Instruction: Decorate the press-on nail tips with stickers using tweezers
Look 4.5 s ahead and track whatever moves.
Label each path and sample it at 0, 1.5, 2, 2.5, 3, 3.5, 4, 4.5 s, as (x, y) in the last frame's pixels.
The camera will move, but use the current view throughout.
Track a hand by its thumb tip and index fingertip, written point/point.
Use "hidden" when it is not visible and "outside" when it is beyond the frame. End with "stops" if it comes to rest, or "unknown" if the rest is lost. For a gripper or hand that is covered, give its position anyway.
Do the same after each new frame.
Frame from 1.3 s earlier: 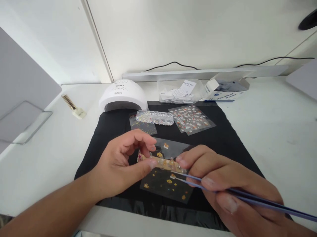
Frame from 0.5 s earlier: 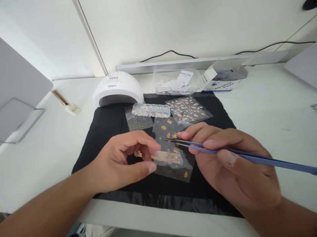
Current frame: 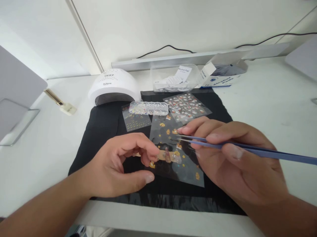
blue tweezers: (245, 149) (265, 181) (258, 177) (228, 159) (221, 159) (222, 163) (220, 172) (222, 176)
clear sheet of orange stickers: (176, 149) (166, 136) (163, 136) (146, 117) (152, 125) (159, 128) (164, 130) (171, 132)
left hand: (154, 177)/(165, 159) (149, 158)/(153, 138) (147, 154)/(152, 140) (134, 138)/(131, 124) (140, 145)/(142, 129) (146, 153)/(152, 138) (154, 162)/(166, 145) (153, 158)/(163, 154)
right hand: (222, 148)/(210, 143) (238, 185)/(213, 180) (233, 181)/(211, 177) (222, 163)/(208, 157) (214, 168)/(199, 164) (208, 170)/(193, 164) (207, 175)/(192, 175) (210, 179)/(194, 181)

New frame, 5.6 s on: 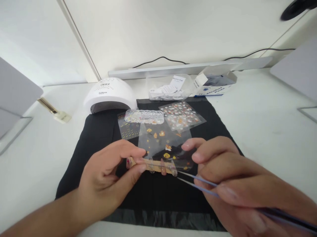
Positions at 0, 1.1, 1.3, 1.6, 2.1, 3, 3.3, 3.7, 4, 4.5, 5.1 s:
blue tweezers: (253, 207) hidden hidden hidden (226, 213) (210, 194) (212, 192) (213, 192) (218, 194) (221, 196) (217, 193)
clear sheet of orange stickers: (166, 145) (163, 143) (164, 143) (168, 144) (168, 145) (161, 145) (160, 144) (160, 143) (161, 143) (161, 144) (159, 145)
left hand: (140, 164)/(148, 157) (137, 165)/(153, 162) (136, 165)/(152, 165) (139, 168)/(153, 170) (145, 168)/(153, 166) (142, 165)/(152, 165) (142, 167)/(152, 168) (142, 167)/(154, 171) stops

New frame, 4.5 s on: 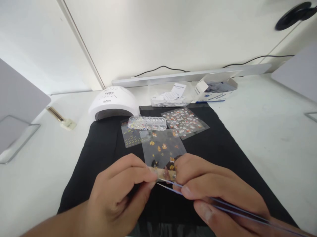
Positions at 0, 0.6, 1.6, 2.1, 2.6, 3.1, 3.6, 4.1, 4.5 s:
blue tweezers: (225, 207) (221, 204) (224, 204) (212, 209) (203, 204) (201, 207) (205, 212) (227, 183) (240, 180)
clear sheet of orange stickers: (163, 153) (162, 153) (164, 153) (166, 153) (166, 153) (166, 156) (167, 158) (167, 162) (167, 162)
left hand: (145, 177)/(158, 181) (145, 177)/(156, 181) (147, 179)/(156, 178) (151, 180)/(159, 178) (146, 178)/(158, 177) (148, 178)/(157, 180) (153, 184)/(160, 183) (149, 183)/(160, 173) (146, 179)/(159, 173)
right hand: (194, 196)/(187, 208) (189, 191)/(180, 201) (192, 198)/(186, 211) (193, 201)/(181, 211) (193, 199)/(179, 212) (194, 194)/(178, 210) (189, 203)/(174, 222) (230, 180)/(209, 184) (220, 176)/(208, 177)

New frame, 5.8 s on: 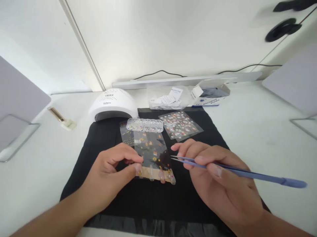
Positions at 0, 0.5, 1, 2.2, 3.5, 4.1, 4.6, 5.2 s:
blue tweezers: (238, 172) (265, 176) (272, 176) hidden (244, 179) (262, 131) (260, 129) (248, 129)
clear sheet of orange stickers: (153, 155) (155, 152) (145, 144) (135, 138) stops
left hand: (139, 163)/(145, 164) (137, 163)/(147, 168) (129, 150)/(132, 153) (120, 167)/(127, 159) (126, 174)/(125, 176) (123, 158)/(127, 158) (161, 129)/(163, 124) (179, 145)/(176, 117)
right hand: (212, 163)/(198, 164) (235, 169)/(216, 170) (236, 164)/(221, 166) (225, 183)/(239, 177) (199, 163)/(206, 168) (223, 121)/(227, 120) (231, 115)/(227, 112) (222, 117)/(218, 108)

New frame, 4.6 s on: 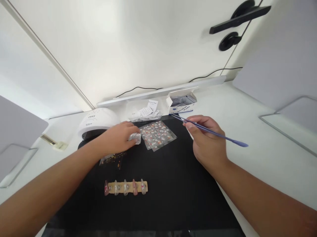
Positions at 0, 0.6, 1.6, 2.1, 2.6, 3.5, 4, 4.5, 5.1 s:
blue tweezers: (209, 131) (201, 131) (196, 129) (190, 131) (200, 143) (125, 182) (132, 189) (129, 186) (127, 187)
Hello Kitty sticker sheet: (157, 135) (157, 135) (160, 135) (159, 136) (152, 144) (104, 167) (110, 172) (112, 173) (114, 173)
left hand: (135, 139)/(139, 135) (155, 152)/(153, 126) (154, 147)/(153, 128) (153, 147)/(154, 127) (119, 146)/(115, 126) (92, 166)/(86, 154) (99, 175)/(94, 161) (102, 182)/(96, 160) (106, 185)/(103, 173)
right hand: (186, 121)/(185, 118) (180, 124)/(178, 115) (177, 122)/(175, 116) (172, 128)/(168, 122) (178, 145)/(178, 144) (115, 183)/(110, 180) (124, 187)/(113, 184) (123, 184)/(118, 178) (122, 191)/(118, 185)

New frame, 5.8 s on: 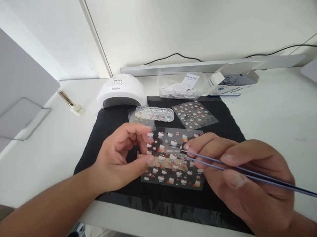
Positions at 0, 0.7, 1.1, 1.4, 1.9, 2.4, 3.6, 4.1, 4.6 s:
blue tweezers: (250, 174) (246, 173) (244, 177) (247, 171) (239, 184) (266, 170) (232, 194) (225, 183) (228, 185)
Hello Kitty sticker sheet: (174, 158) (171, 149) (170, 152) (172, 145) (173, 145) (170, 142) (178, 143) (175, 142) (176, 141)
left hand: (154, 158)/(154, 132) (149, 148)/(154, 139) (148, 145)/(155, 138) (157, 166)/(165, 149) (155, 161)/(164, 147) (152, 155)/(159, 144) (156, 157)/(164, 142) (156, 159)/(167, 151) (154, 160)/(167, 152)
right hand: (225, 172)/(225, 164) (221, 170)/(222, 164) (213, 173)/(216, 167) (221, 170)/(226, 164) (201, 175)/(207, 176) (225, 161)/(231, 156) (193, 179)/(200, 184) (193, 175)/(198, 178) (195, 174)/(203, 180)

